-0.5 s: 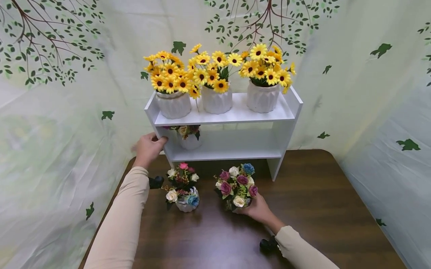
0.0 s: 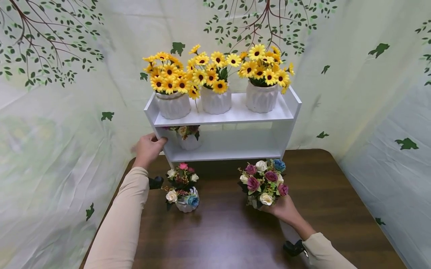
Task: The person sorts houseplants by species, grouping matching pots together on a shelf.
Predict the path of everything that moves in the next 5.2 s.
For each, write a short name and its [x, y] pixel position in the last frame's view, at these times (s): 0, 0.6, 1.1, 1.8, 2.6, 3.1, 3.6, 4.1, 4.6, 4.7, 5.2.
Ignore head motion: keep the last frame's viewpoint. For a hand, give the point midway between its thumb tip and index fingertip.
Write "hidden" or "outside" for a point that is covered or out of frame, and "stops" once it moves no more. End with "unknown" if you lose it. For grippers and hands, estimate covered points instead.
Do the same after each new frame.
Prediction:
white pot of purple, cream and blue roses: [262, 188] [267, 176] [255, 160] [237, 149] [226, 141] [223, 139] [219, 137] stops
right hand: [256, 194] [261, 181] [252, 168] [232, 152] [221, 141] [220, 135] [217, 133] [218, 133] [208, 170] [205, 180] [192, 190]

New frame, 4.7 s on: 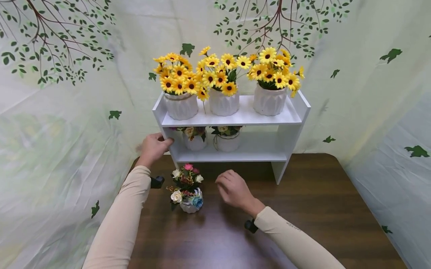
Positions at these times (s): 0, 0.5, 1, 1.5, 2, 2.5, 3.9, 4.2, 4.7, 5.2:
white pot of pink, cream and blue roses: [189, 191] [189, 191] [188, 190] [188, 191] [203, 191] [248, 184] [273, 150] [270, 146] [266, 140] [266, 139]
right hand: [210, 181] [197, 191] [184, 196] [183, 195] [197, 196] [241, 191] [265, 153] [262, 148] [258, 140] [260, 135]

